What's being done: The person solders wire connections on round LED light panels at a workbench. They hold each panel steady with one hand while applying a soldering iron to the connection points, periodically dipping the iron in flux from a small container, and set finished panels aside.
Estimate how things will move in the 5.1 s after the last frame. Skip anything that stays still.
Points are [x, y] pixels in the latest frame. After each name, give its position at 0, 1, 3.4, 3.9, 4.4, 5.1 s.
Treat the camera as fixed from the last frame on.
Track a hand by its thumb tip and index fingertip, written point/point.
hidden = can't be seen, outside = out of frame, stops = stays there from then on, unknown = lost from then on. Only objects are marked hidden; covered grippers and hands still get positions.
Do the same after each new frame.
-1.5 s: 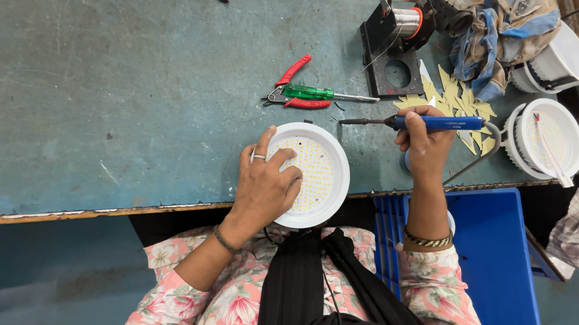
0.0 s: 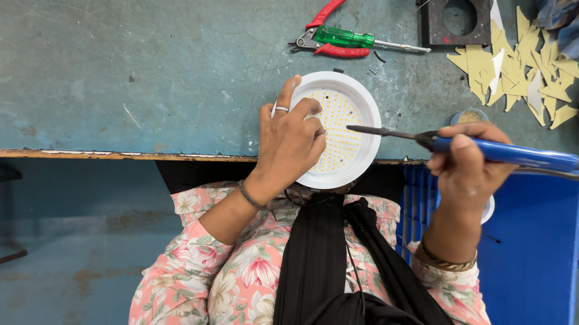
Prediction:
round white LED light panel: [327, 129] [327, 130] [146, 43] hidden hidden hidden
blue-handled soldering iron: [461, 146] [423, 146] [362, 75] [367, 75] [374, 111] [574, 50]
left hand: [318, 132]/[315, 132] [317, 134]/[315, 132] [112, 49]/[97, 32] unknown
right hand: [463, 135]/[449, 137] [400, 137]/[394, 134] [350, 82]/[361, 58] [364, 79]/[373, 62] [363, 111]/[372, 97] outside

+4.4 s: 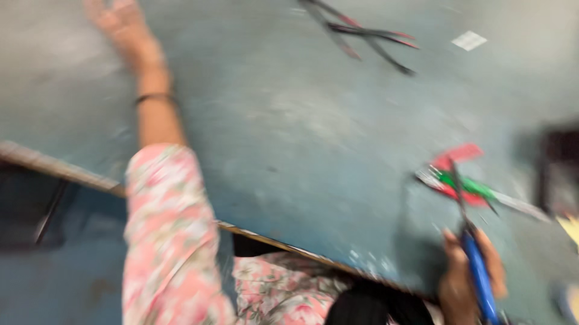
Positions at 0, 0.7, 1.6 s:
blue-handled soldering iron: [472, 251] outside hidden
left hand: outside [364, 156]/[343, 118] [352, 161]/[351, 129]
right hand: [459, 245]/[472, 236] outside outside

